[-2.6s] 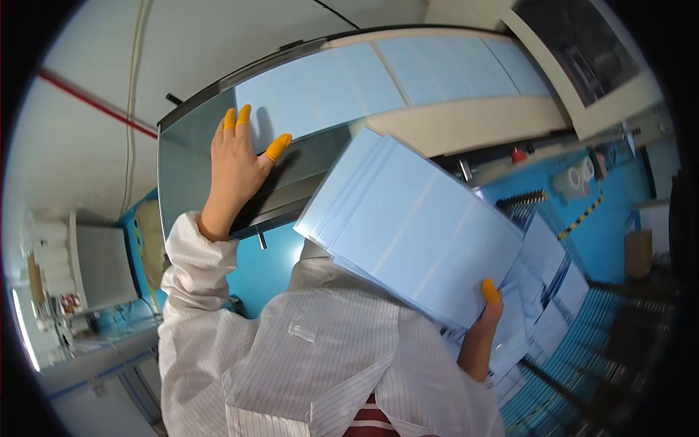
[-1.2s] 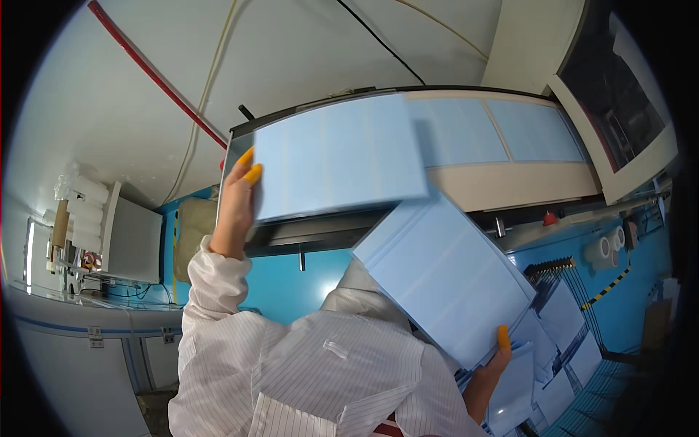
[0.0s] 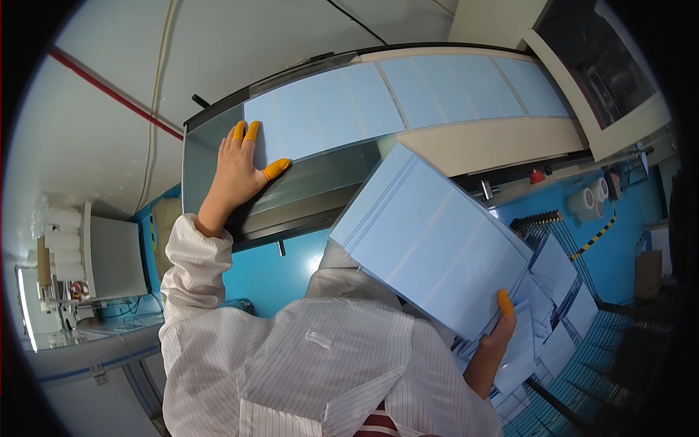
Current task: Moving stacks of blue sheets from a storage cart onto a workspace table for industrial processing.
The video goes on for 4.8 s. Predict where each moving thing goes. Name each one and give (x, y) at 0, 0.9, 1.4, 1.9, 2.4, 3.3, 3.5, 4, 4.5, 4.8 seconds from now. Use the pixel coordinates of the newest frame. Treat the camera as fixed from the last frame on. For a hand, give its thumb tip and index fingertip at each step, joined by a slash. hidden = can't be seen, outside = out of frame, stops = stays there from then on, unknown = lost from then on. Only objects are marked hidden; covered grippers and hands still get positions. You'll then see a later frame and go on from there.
light blue sheet: (322, 111) (447, 92) stops
light blue sheet: hidden hidden hidden (328, 144) (280, 128) (325, 115) (337, 107) (386, 106) stops
stack of light blue sheets: (431, 240) (428, 243) (442, 245) (428, 259) (435, 242) (432, 242) (430, 239) (429, 246) (431, 264) (430, 266)
left hand: (277, 162)/(252, 131) (304, 137)/(298, 114) (392, 209)/(386, 175) (221, 156)/(221, 135) (210, 151)/(204, 136) (297, 158)/(261, 124) (299, 150)/(270, 117) (353, 178)/(347, 159) (345, 200)/(342, 191) (365, 226)/(366, 202)
right hand: (505, 294)/(496, 286) (497, 299)/(491, 289) (489, 302)/(489, 292) (490, 302)/(485, 290) (470, 317)/(497, 292) (506, 296)/(497, 286) (494, 303)/(496, 291) stops

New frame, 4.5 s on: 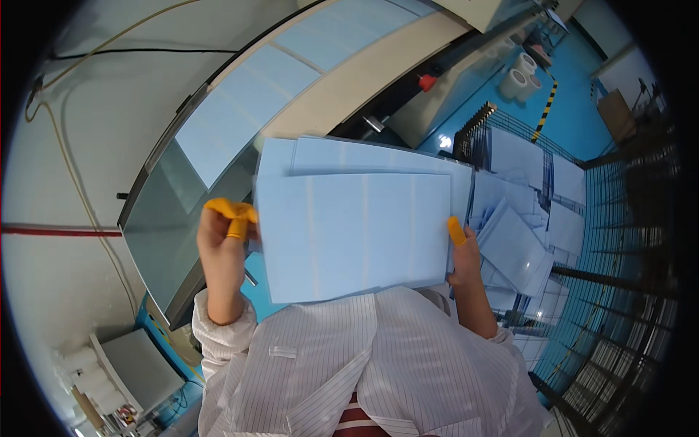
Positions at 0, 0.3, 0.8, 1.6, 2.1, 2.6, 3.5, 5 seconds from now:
light blue sheet: hidden hidden hidden (216, 154) (229, 133) (342, 27) stops
light blue sheet: hidden hidden hidden hidden hidden hidden (167, 220) (204, 152)
stack of light blue sheets: (358, 224) (360, 227) (339, 221) (374, 199) (371, 200) (369, 203) (398, 190) (370, 197)
left hand: (244, 214)/(238, 208) (269, 226)/(264, 204) (263, 279)/(266, 273) (188, 232)/(159, 225) (203, 205)/(173, 197) (255, 199)/(246, 185) (137, 272)/(135, 257) (201, 207)/(166, 194)
right hand: (451, 223)/(444, 217) (451, 224)/(440, 217) (452, 213)/(432, 211) (468, 212)/(455, 205) (466, 214)/(455, 208) (455, 223)/(444, 214) (477, 209)/(459, 205) (457, 202)/(440, 201)

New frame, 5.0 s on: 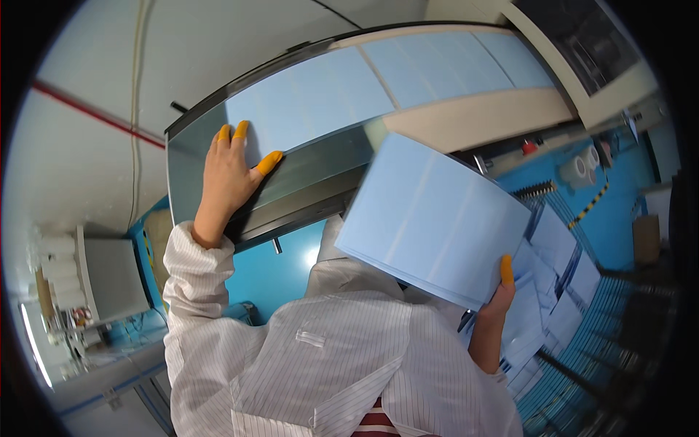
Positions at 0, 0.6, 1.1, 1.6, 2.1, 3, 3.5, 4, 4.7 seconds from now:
light blue sheet: (311, 104) (336, 93) (424, 68) stops
light blue sheet: hidden hidden hidden hidden (395, 187) (261, 125) (302, 103) (356, 91) (408, 74)
stack of light blue sheets: (435, 221) (423, 227) (426, 238) (411, 231) (435, 265) (462, 209) (457, 210) (448, 217) (497, 196)
left hand: (275, 157)/(241, 126) (272, 140)/(252, 120) (362, 160)/(359, 144) (330, 157)/(332, 142) (259, 136)/(267, 124) (238, 179)/(205, 151) (290, 147)/(246, 119) (304, 134)/(279, 106) (161, 183)/(168, 170)
right hand: (508, 259)/(492, 250) (499, 263)/(485, 255) (495, 272)/(476, 259) (481, 268)/(471, 256) (492, 279)/(480, 263) (531, 265)/(525, 255) (530, 267)/(524, 255) (525, 269)/(518, 254) (535, 273)/(526, 257)

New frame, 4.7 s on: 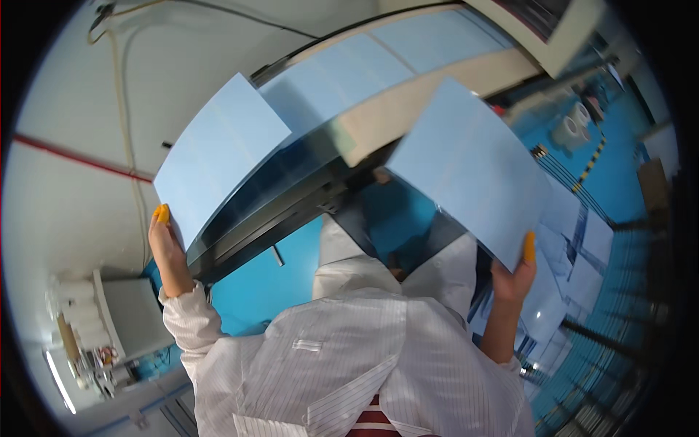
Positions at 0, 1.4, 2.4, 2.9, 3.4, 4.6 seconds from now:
light blue sheet: (218, 153) (275, 123) (381, 62) stops
stack of light blue sheets: (475, 169) (473, 160) (462, 202) (386, 124) (266, 110) (265, 127)
stack of light blue sheets: (543, 300) (543, 300) (543, 300) (531, 291) (532, 297) (515, 176)
left hand: (163, 214)/(167, 201) (250, 177)/(213, 162) (362, 161)/(381, 153) (277, 134)/(292, 122) (183, 166)/(189, 151) (253, 173)/(214, 159)
right hand: (531, 239)/(518, 224) (535, 227)/(523, 214) (503, 248)/(494, 233) (526, 309)/(534, 330) (529, 322)/(527, 329) (561, 238)/(552, 228)

